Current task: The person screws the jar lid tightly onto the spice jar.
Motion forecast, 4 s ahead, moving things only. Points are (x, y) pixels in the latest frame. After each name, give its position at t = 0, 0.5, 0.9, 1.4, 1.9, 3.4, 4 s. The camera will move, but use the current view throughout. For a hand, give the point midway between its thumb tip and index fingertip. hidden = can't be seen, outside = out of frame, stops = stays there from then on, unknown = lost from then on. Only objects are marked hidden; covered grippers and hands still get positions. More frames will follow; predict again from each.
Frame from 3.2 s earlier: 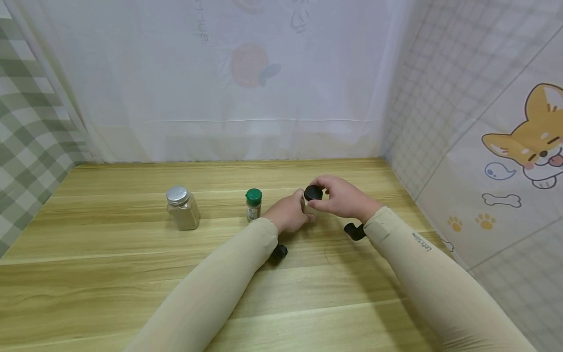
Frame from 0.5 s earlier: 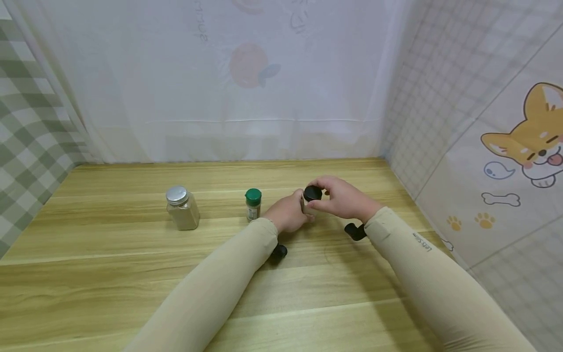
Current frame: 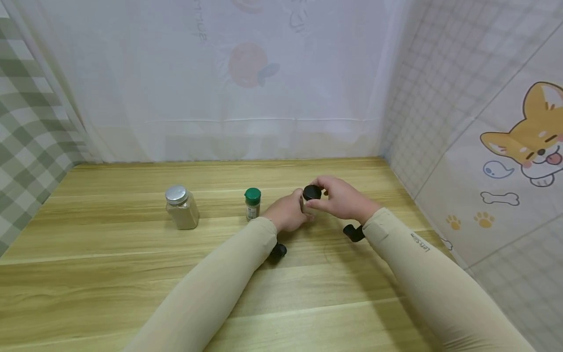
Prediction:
left hand: (315, 210) (316, 210) (315, 211) (316, 210) (315, 210) (311, 208) (302, 209)

